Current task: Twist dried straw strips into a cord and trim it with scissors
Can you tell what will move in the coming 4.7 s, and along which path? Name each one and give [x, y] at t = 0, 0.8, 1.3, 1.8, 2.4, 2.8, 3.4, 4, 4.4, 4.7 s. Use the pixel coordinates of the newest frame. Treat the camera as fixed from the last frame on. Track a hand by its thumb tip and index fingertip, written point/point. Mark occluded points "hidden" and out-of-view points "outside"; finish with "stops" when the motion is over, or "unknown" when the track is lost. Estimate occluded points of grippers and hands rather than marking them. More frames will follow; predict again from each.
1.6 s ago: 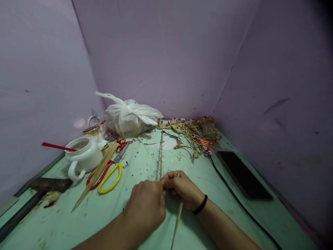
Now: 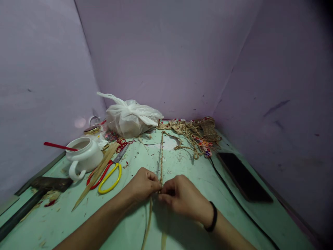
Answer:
left hand: [158, 188]/[158, 191] [159, 189]/[158, 194] [161, 199]/[162, 204] [162, 188]/[164, 194] [159, 193]/[158, 197] [160, 193]/[159, 196] [160, 199]/[159, 207] [161, 194]/[164, 198] [159, 196]/[154, 198] [158, 197]/[154, 198]
right hand: [164, 197]/[166, 203] [157, 188]/[161, 191] [163, 192]/[164, 191] [163, 195]/[164, 193] [166, 203]/[163, 210] [168, 176]/[168, 187] [162, 193]/[165, 194] [160, 196]/[162, 194] [164, 195]/[165, 198] [164, 204]/[163, 210]

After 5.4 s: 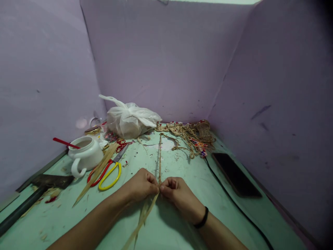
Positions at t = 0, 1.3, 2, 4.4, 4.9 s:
braided straw cord: [160, 172] [159, 174] [161, 174] [169, 149] [154, 147]
right hand: [157, 189]/[162, 193] [162, 195]/[164, 199] [172, 160]/[172, 165] [161, 124]/[167, 129] unknown

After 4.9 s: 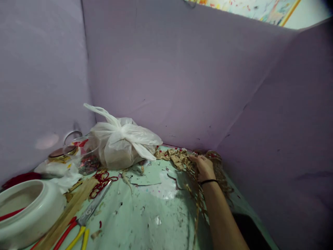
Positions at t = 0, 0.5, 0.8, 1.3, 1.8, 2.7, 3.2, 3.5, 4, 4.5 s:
braided straw cord: [150, 203] [124, 202] [126, 176] [170, 180] [151, 177] [163, 176] [158, 165] [158, 164] [159, 168] [160, 172]

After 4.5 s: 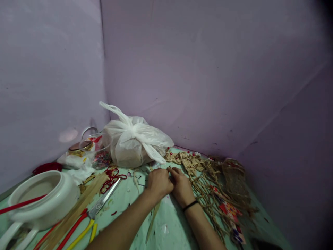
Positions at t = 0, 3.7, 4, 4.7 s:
braided straw cord: [170, 176] [171, 183] [170, 175] [169, 176]

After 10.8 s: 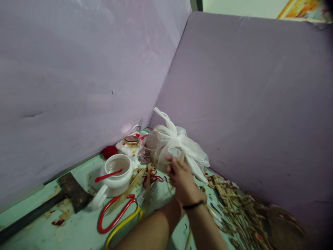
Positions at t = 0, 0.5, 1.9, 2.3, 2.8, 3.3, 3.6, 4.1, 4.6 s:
dried straw strip: hidden hidden outside outside [221, 226] [184, 214] [192, 228] [193, 232] [186, 237]
right hand: [172, 157]/[168, 160] [227, 195]/[226, 209] [212, 203]/[206, 202] [212, 203]/[206, 202] [209, 197]/[208, 201] [208, 199]/[216, 208] [209, 203]/[212, 204] [207, 203]/[210, 206] [212, 207]/[215, 207]

